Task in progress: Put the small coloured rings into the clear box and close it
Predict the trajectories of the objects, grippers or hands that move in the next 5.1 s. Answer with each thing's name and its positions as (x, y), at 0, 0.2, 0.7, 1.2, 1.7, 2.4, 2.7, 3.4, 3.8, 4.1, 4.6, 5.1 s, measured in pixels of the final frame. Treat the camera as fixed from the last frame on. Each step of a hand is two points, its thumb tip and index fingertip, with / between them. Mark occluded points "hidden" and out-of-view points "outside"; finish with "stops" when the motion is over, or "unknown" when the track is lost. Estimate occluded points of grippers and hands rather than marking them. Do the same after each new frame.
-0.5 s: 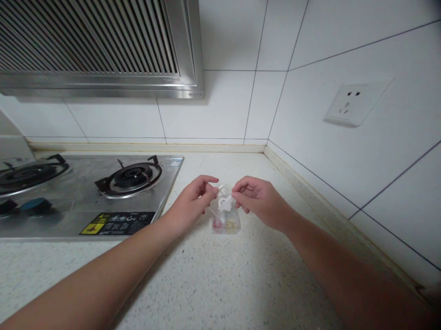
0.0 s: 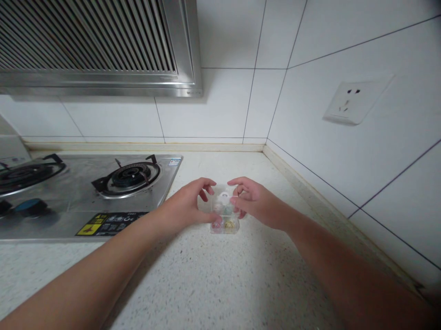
small clear plastic box with hinged lid: (225, 212) (225, 213) (225, 216) (224, 215) (224, 216) (225, 202) (226, 198) (225, 200) (225, 200) (225, 198) stops
left hand: (221, 220)/(217, 187) (222, 230)/(216, 197) (223, 236)/(216, 206) (222, 234)/(218, 204) (219, 237)/(215, 210) (226, 207)/(219, 191) (226, 214)/(218, 186) (226, 214)/(218, 187) (226, 214)/(218, 186) (226, 214)/(218, 184) (225, 204)/(215, 181) (224, 204)/(222, 195)
right hand: (230, 201)/(228, 186) (228, 222)/(226, 195) (231, 239)/(226, 205) (231, 237)/(225, 204) (231, 234)/(227, 205) (230, 208)/(228, 188) (231, 211)/(230, 184) (234, 216)/(229, 186) (232, 218)/(227, 187) (231, 216)/(227, 185) (233, 191)/(229, 186) (232, 195)/(231, 186)

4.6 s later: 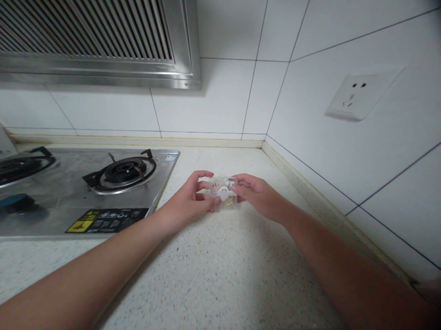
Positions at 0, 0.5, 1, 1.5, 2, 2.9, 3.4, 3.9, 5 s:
small clear plastic box with hinged lid: (223, 192) (223, 191) (226, 197) (221, 193) (222, 194) (227, 199) (221, 210) (225, 202) (224, 199)
left hand: (224, 201)/(213, 177) (222, 201)/(220, 192) (224, 194)/(225, 194) (220, 188)/(224, 196) (221, 190)/(219, 214) (217, 186)/(219, 193) (226, 229)/(224, 197) (224, 219)/(220, 192) (227, 216)/(221, 187)
right hand: (231, 187)/(228, 183) (231, 192)/(229, 183) (231, 186)/(228, 184) (230, 190)/(237, 208) (228, 189)/(236, 210) (235, 193)/(241, 210) (231, 197)/(232, 202) (231, 219)/(225, 192) (228, 206)/(224, 186)

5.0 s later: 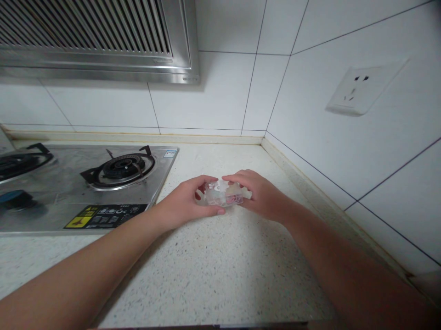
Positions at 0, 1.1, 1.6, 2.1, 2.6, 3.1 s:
small clear plastic box with hinged lid: (223, 194) (220, 193) (221, 193) (234, 177) (270, 175) hidden
left hand: (226, 211)/(220, 183) (208, 193)/(217, 179) (211, 203)/(219, 172) (213, 205)/(215, 169) (215, 209)/(222, 201) (228, 230)/(237, 219)
right hand: (227, 201)/(223, 182) (226, 208)/(224, 179) (227, 213)/(228, 183) (230, 191)/(242, 173) (262, 180)/(280, 174) (246, 190)/(258, 175)

